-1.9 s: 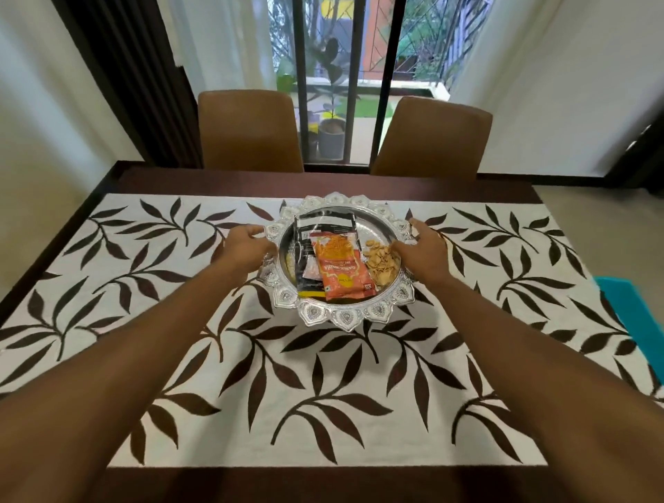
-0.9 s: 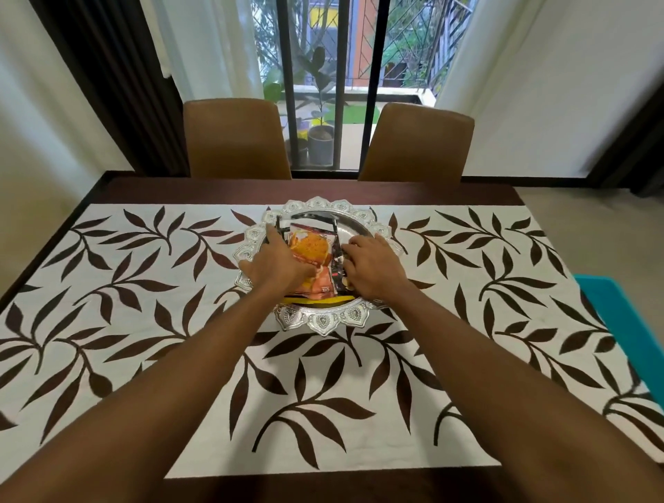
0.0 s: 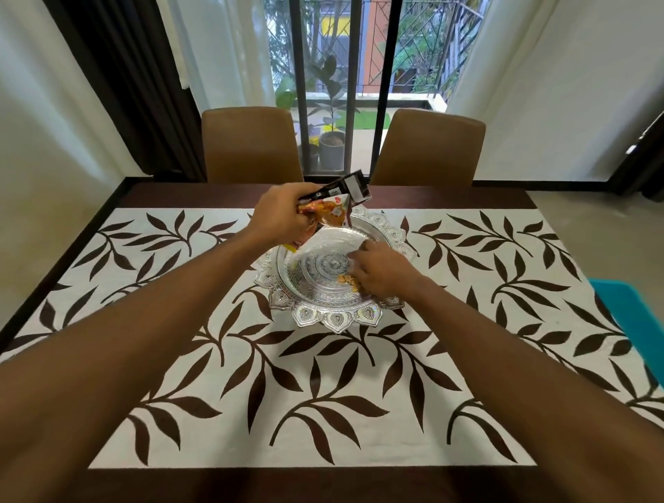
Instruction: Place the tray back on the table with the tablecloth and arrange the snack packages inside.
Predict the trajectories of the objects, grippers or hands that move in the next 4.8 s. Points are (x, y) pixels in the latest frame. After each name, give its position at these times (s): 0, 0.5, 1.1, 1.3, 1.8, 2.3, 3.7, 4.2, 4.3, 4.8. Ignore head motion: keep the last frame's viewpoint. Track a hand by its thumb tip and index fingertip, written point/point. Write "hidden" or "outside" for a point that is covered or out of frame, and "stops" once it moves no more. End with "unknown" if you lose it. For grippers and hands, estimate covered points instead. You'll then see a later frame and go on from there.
stack of snack packets: (328, 205) (334, 208) (350, 236) (352, 235) (340, 247) (327, 260) (327, 260) (327, 260) (322, 265) (332, 256)
handful of nuts: (350, 280) (346, 285) (343, 294) (345, 292) hidden hidden hidden (275, 313) (273, 307) hidden
left hand: (319, 214)/(326, 187) (323, 217)/(332, 193) (336, 242)/(347, 220) (334, 248)/(345, 222) (325, 268)/(337, 230) (327, 279)/(333, 236) (274, 292)/(286, 300) (283, 287)/(288, 287) (284, 281)/(279, 283) (298, 241)/(304, 257)
right hand: (351, 263)/(347, 254) (347, 280)/(338, 276) (349, 288)/(347, 292) (350, 275)/(349, 274) (324, 297)/(324, 298) (317, 289)/(328, 300) (260, 300)/(277, 321) (311, 270)/(313, 273) (341, 271)/(343, 264) (361, 277)/(354, 258)

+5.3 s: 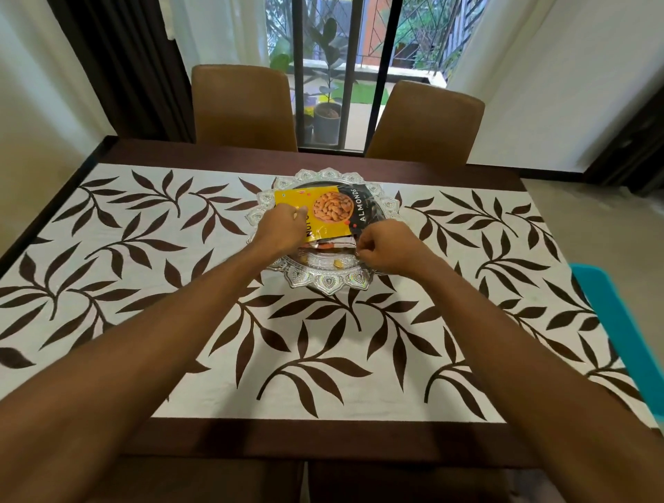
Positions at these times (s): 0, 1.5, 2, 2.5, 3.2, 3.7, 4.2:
left hand: (302, 204)/(292, 231) (276, 235)/(267, 242) (291, 232)/(303, 243) (300, 244)/(308, 236) (290, 241)/(301, 241) (287, 237)/(295, 241) (282, 236)/(295, 239)
right hand: (362, 251)/(359, 255) (316, 267)/(308, 262) (305, 232)/(304, 228) (298, 251)/(291, 256) (376, 245)/(372, 249) (349, 269)/(355, 271) (322, 273)/(312, 266)

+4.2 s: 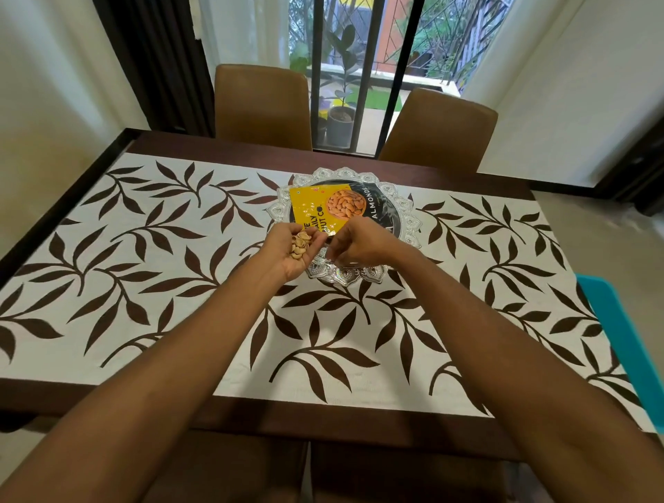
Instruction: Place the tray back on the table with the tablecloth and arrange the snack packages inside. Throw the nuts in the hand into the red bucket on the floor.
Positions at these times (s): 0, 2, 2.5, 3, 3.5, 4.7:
handful of nuts: (300, 245) outside hidden hidden hidden (126, 272)
left hand: (303, 227)/(316, 230) outside outside outside outside (103, 261)/(107, 265)
right hand: (338, 264)/(329, 257) (17, 474)/outside outside outside outside (132, 271)/(124, 273)

